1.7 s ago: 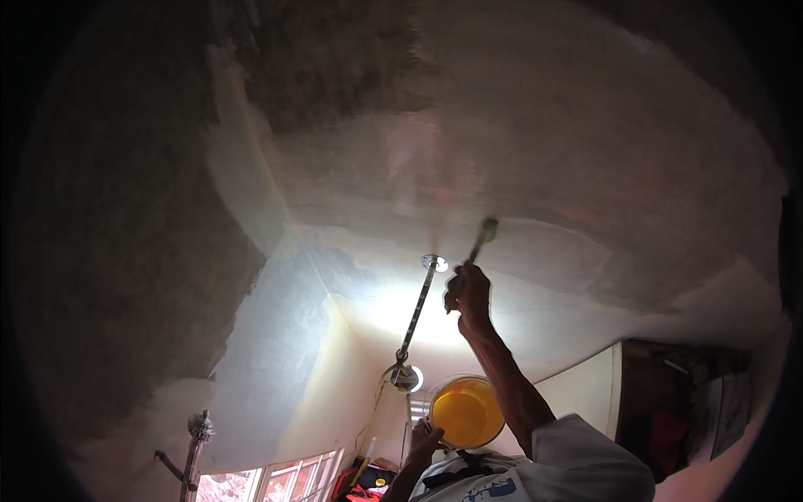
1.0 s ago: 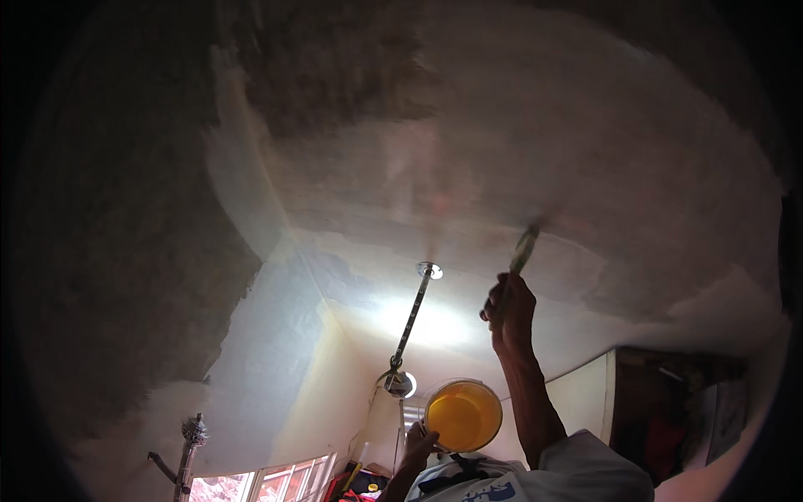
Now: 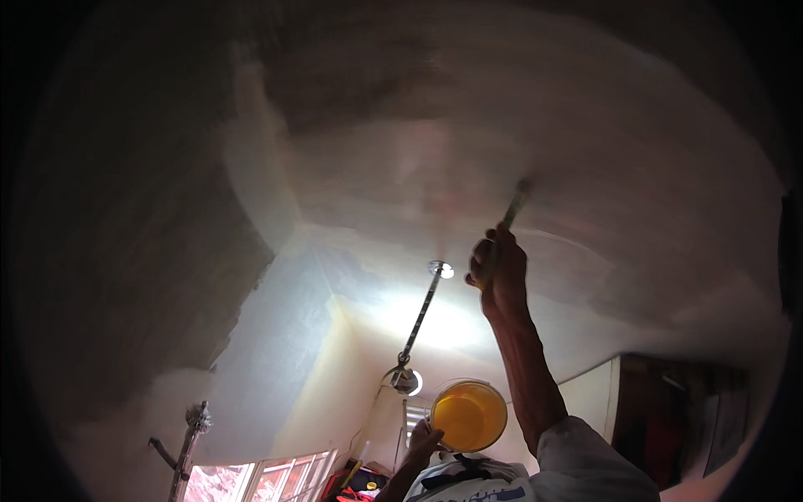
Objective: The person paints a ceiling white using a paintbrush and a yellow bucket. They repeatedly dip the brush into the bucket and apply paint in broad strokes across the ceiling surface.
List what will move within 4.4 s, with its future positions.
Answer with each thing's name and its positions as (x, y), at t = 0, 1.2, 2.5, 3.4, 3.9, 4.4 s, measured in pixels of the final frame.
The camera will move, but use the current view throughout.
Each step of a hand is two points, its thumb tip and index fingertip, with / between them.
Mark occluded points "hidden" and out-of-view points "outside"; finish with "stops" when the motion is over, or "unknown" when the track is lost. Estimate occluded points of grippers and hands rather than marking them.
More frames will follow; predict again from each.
yellow paint bucket: (469, 417) (449, 418) (445, 418) (456, 417) stops
paintbrush: (509, 216) (357, 209) (351, 221) (275, 186) (381, 207) (373, 216)
right hand: (499, 225)/(483, 236) (358, 213)/(351, 228) (353, 228)/(347, 243) (275, 191)/(273, 205) (384, 210)/(377, 227) (377, 220)/(370, 239)

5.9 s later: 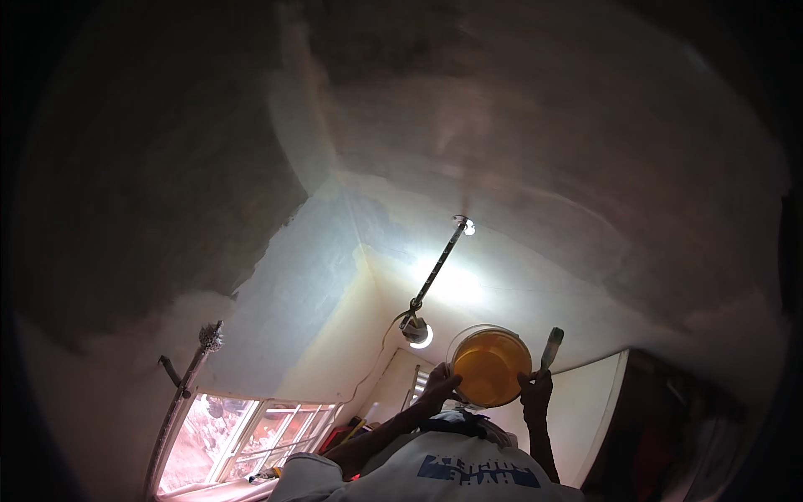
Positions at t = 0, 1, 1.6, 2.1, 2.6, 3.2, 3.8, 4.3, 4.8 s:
yellow paint bucket: (489, 368) (495, 360) (483, 360) (485, 355) (485, 351) (404, 304) (324, 301) (283, 287) (258, 268)
paintbrush: (548, 356) (556, 333) (537, 318) (540, 305) (547, 289) (492, 239) (386, 246) (350, 241) (370, 270)
left hand: (462, 376)/(458, 371) (464, 354)/(452, 353) (453, 357)/(447, 338) (450, 353)/(438, 352) (444, 341)/(433, 325) (337, 280)/(328, 284) (290, 271)/(287, 272) (252, 226)/(251, 217) (213, 211)/(214, 200)
right hand: (520, 376)/(532, 378) (532, 364)/(541, 360) (521, 354)/(531, 349) (523, 343)/(534, 340) (527, 334)/(540, 329) (463, 289)/(471, 284) (371, 292)/(381, 286) (342, 268)/(354, 276) (383, 284)/(384, 264)

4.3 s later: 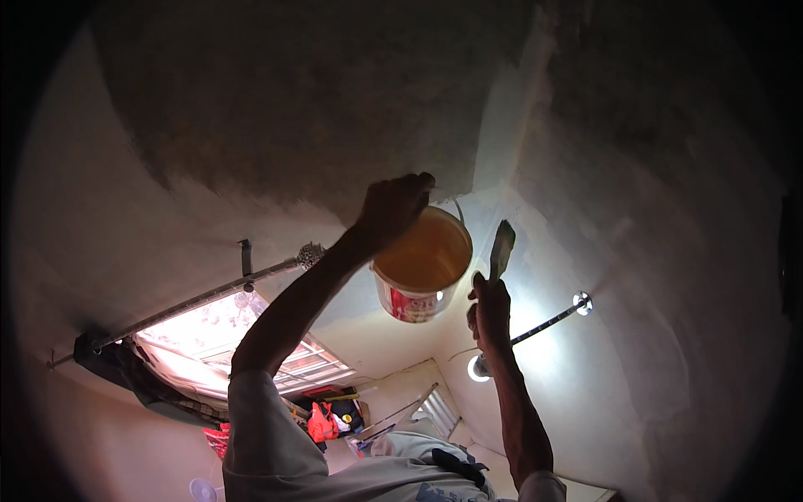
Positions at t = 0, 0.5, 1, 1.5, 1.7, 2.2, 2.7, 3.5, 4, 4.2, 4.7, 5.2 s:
yellow paint bucket: (420, 264) (401, 230) (391, 233) (389, 233) (387, 233) (389, 232) (389, 230) stops
paintbrush: (498, 261) (498, 296) (503, 284) (475, 239) (414, 209) (387, 220) (386, 224) (471, 221) (571, 108) (580, 84) (565, 37) (566, 42)
left hand: (426, 192)/(429, 185) (389, 154)/(396, 145) (382, 155)/(383, 147) (379, 159)/(383, 148) (382, 160)/(382, 149) (378, 162)/(382, 151) (386, 160)/(382, 149) (383, 160)/(377, 152) (382, 159)/(373, 155) (373, 161)/(365, 157) (381, 159)/(371, 154) (381, 159)/(374, 152)
right hand: (477, 280)/(481, 292) (504, 316)/(512, 299) (509, 302)/(507, 284) (495, 242)/(501, 235) (415, 210)/(419, 204) (381, 225)/(387, 216) (387, 235)/(383, 229) (507, 225)/(484, 222) (575, 114)/(579, 106) (566, 81)/(569, 77) (557, 28)/(570, 24) (555, 29)/(569, 26)

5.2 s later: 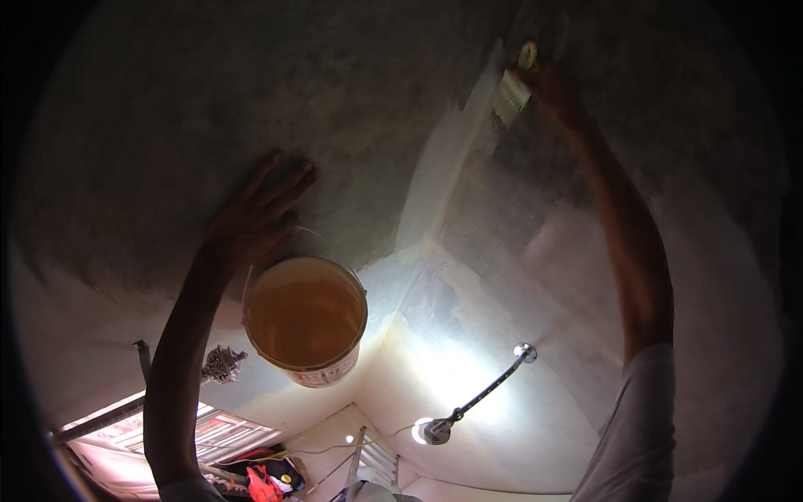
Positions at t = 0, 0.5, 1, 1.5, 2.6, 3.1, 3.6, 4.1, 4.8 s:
paintbrush: (517, 85) (499, 81) (507, 65) outside (448, 185) (482, 68) (440, 215) (485, 110) (475, 130)
right hand: (508, 70)/(522, 67) (504, 87)/(495, 74) (493, 52)/(505, 44) outside (446, 197)/(451, 191) (487, 78)/(481, 66) (434, 226)/(439, 223) (480, 113)/(478, 97) (476, 138)/(478, 132)

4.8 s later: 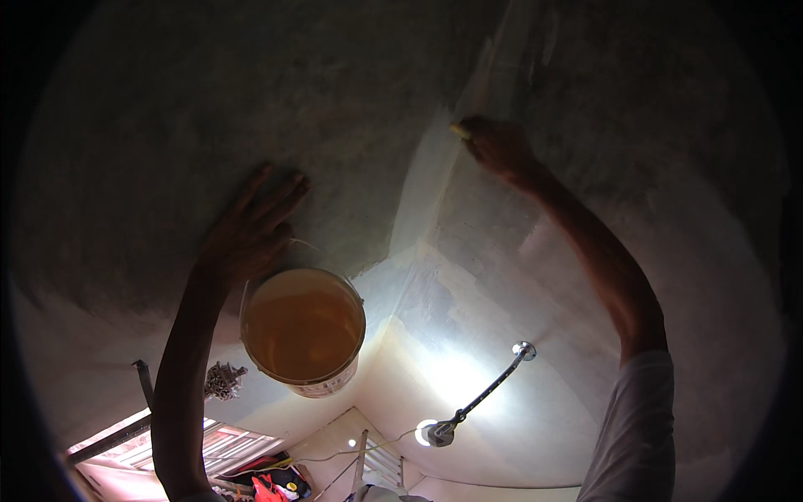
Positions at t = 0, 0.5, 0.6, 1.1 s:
paintbrush: (469, 132) (459, 164) (461, 159) (473, 121)
right hand: (470, 140)/(472, 134) (456, 168)/(461, 163) (460, 163)/(463, 162) (474, 129)/(467, 121)

